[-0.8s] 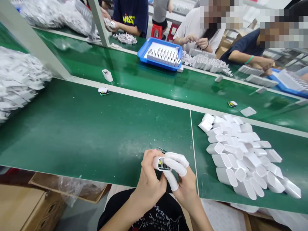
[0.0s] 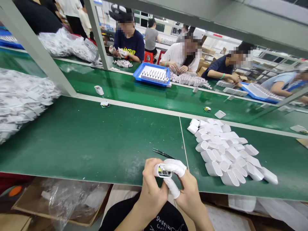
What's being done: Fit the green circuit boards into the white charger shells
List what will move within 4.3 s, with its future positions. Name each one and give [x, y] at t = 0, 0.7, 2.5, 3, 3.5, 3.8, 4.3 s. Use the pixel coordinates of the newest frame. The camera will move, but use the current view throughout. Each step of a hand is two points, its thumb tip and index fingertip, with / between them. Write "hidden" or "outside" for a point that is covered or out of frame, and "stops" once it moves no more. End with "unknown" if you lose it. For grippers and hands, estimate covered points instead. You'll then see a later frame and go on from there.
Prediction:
white charger shell: [163, 171] outside [141, 94] stops
white charger shell: hidden hidden hidden hidden [141, 145] [139, 150] [139, 176]
green circuit board: [207, 109] [207, 109] [207, 109] [185, 114] [166, 119] [166, 123] [177, 132]
left hand: [164, 174]/[158, 161] outside unknown
right hand: [167, 176]/[163, 169] outside [187, 118]/[188, 115] [167, 111]/[163, 105] [167, 123]/[169, 121] [171, 131]/[163, 126] [178, 135]/[177, 128]

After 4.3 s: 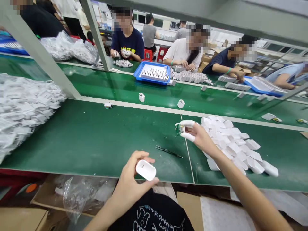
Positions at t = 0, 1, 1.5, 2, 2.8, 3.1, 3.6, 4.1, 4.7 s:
white charger shell: [146, 170] [163, 161] [147, 155] [136, 151] [175, 122] [171, 118] [169, 116] [167, 116] [174, 110]
green circuit board: [179, 129] hidden hidden [187, 147] [165, 143] [161, 143] [155, 141] [153, 139] [158, 129]
left hand: [155, 176]/[148, 159] [167, 167]/[165, 156] unknown

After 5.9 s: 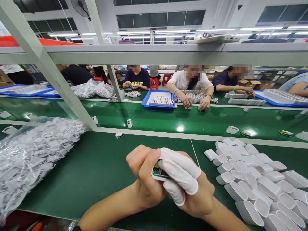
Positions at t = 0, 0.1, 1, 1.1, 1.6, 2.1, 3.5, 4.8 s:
white charger shell: [161, 171] [160, 173] [165, 161] [168, 159] [168, 153] [166, 148] [143, 126] [143, 126]
green circuit board: [160, 171] [160, 173] [167, 173] [169, 169] [167, 154] hidden hidden hidden
white charger shell: hidden hidden hidden hidden hidden hidden [189, 155] [142, 155]
right hand: [168, 181]/[163, 162] [169, 184]/[165, 163] [173, 160]/[168, 156] [174, 158]/[170, 158] [171, 154]/[165, 151] [174, 141]/[168, 140] [183, 156]/[185, 154] unknown

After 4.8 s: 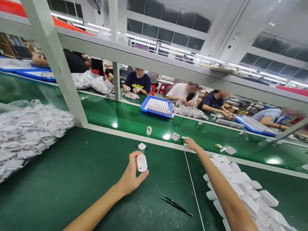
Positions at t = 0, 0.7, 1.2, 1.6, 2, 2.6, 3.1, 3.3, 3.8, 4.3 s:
white charger shell: [141, 163] [162, 169] [163, 180] [162, 182] [163, 192] [162, 193] [161, 192] [161, 191] [165, 187] [163, 181]
green circuit board: hidden [183, 159] [174, 166] [175, 185] [166, 206] [164, 209] [160, 210] [160, 210] [165, 186] [169, 178]
left hand: [145, 167]/[142, 156] [165, 176]/[166, 160] [165, 184]/[167, 168] [166, 185]/[167, 167] [167, 192]/[171, 171] [169, 192]/[173, 172] [170, 192]/[175, 173] [169, 190]/[175, 173] [167, 186]/[172, 172] [160, 176]/[168, 171]

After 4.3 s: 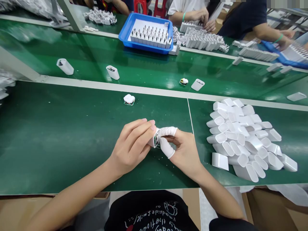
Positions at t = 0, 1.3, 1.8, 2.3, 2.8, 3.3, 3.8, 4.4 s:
white charger shell: [154, 137] [154, 145] [123, 68] [53, 61] stops
green circuit board: [157, 139] [150, 132] [123, 67] hidden hidden hidden hidden hidden
white charger shell: [220, 161] [220, 161] [207, 149] [191, 137] [120, 118] [121, 119] [151, 129] [155, 139]
green circuit board: [184, 81] [184, 81] [184, 81] [184, 81] [143, 77] [153, 119] [190, 142] [172, 144]
left hand: [149, 134]/[157, 129] [158, 140]/[148, 131] [129, 58]/[129, 57] [170, 127]/[171, 99] [114, 125]/[111, 111] [123, 125]/[116, 114] [157, 142]/[155, 121] [157, 147]/[160, 125]
right hand: [162, 140]/[154, 138] [187, 147]/[176, 151] unknown

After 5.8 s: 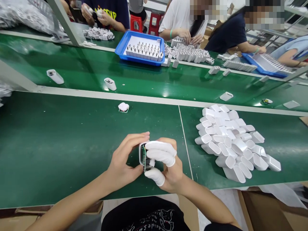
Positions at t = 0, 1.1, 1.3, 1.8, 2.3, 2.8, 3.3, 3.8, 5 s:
white charger shell: [144, 154] [145, 154] [144, 154] [149, 152] [139, 149] [140, 151] [139, 152] [142, 151] [145, 150]
green circuit board: [147, 159] [149, 159] [148, 159] [148, 153] [140, 150] [141, 151] [140, 152] [147, 158] [147, 150]
left hand: [147, 157]/[150, 141] [149, 157]/[152, 140] [148, 157]/[151, 141] [150, 151]/[153, 144] [145, 146]/[137, 141] [142, 147]/[137, 146] [142, 145]/[136, 147] [139, 145]/[139, 159] [146, 151]/[147, 143]
right hand: [146, 168]/[146, 153] [148, 161]/[148, 157] [148, 162]/[147, 158] [147, 158]/[146, 137] [145, 155]/[139, 146] [145, 157]/[140, 146] [146, 159]/[147, 145] [150, 153]/[146, 153] [157, 153]/[150, 153]

